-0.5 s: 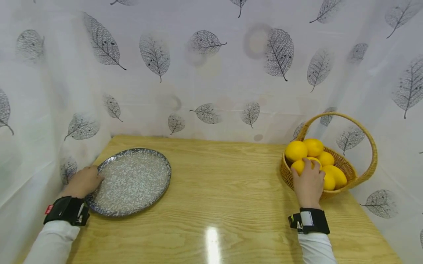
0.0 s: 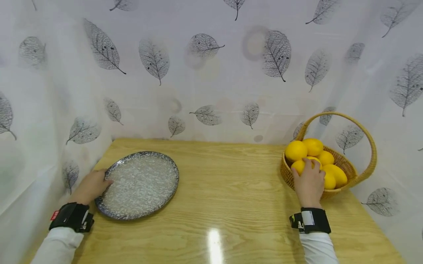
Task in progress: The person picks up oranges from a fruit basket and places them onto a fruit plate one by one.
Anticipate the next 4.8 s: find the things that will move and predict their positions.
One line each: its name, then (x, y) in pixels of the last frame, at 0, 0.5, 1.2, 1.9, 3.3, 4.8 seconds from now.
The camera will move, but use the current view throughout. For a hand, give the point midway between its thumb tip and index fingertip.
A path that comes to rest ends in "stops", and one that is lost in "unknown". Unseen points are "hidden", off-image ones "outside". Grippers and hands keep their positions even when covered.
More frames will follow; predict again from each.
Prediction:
speckled gray plate: (137, 186) (149, 186) (172, 190) (198, 198) (217, 207) (216, 207)
yellow oval orange: (306, 166) (306, 167) (306, 167) (306, 167) (302, 169) (259, 163)
left hand: (107, 176) (120, 176) (144, 180) (167, 186) (182, 196) (186, 183)
right hand: (300, 164) (299, 164) (299, 165) (299, 164) (295, 168) (258, 162)

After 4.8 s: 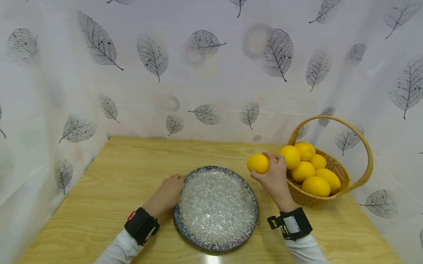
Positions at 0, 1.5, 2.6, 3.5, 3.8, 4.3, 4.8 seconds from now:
yellow oval orange: (259, 164) (214, 173) stops
right hand: (259, 163) (213, 172) (215, 171) (248, 151) (276, 145) (285, 151) (284, 151)

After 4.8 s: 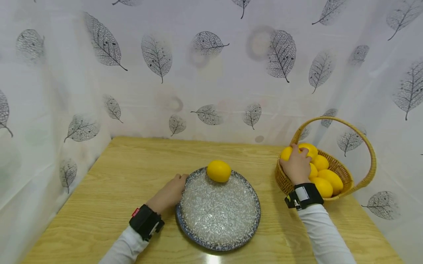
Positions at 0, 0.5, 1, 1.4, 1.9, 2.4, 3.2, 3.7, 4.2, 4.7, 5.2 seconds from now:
yellow oval orange: (291, 157) (291, 157) (291, 156) (291, 156) (289, 155) (285, 154) (267, 161) (253, 170) (242, 178) (240, 181) (239, 181)
right hand: (286, 152) (286, 151) (287, 152) (287, 153) (285, 153) (281, 153) (264, 161) (250, 169) (239, 177) (237, 180) (237, 181)

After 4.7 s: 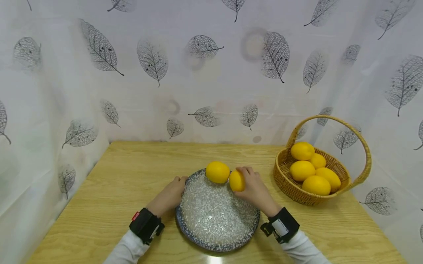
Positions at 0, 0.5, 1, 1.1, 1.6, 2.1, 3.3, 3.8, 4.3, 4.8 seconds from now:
right hand: (236, 180) (235, 182) (235, 181) (235, 181) (235, 180) (236, 179) (238, 178) (238, 177) (241, 176) (258, 168)

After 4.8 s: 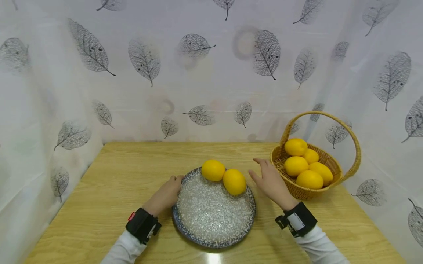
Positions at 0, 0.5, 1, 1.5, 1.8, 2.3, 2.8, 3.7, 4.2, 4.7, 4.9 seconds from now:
yellow oval orange: (309, 180) (310, 180) (310, 180) (309, 180) (309, 180) (309, 180) (309, 178) (299, 172) (293, 172) (283, 176) (277, 179)
right hand: (253, 165) (296, 162) (305, 173) (303, 176) (303, 176) (303, 177) (304, 176) (295, 168) (290, 170) (281, 174) (273, 178)

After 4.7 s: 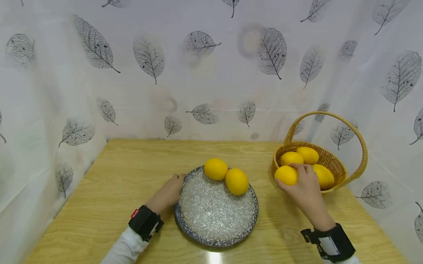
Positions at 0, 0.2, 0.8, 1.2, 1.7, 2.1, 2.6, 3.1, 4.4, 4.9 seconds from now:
yellow oval orange: (288, 177) (281, 179) (252, 195) (243, 201) (240, 206) stops
right hand: (285, 174) (277, 178) (248, 194) (239, 200) (234, 206) (234, 205) (235, 204) (234, 204) (233, 200) (242, 184)

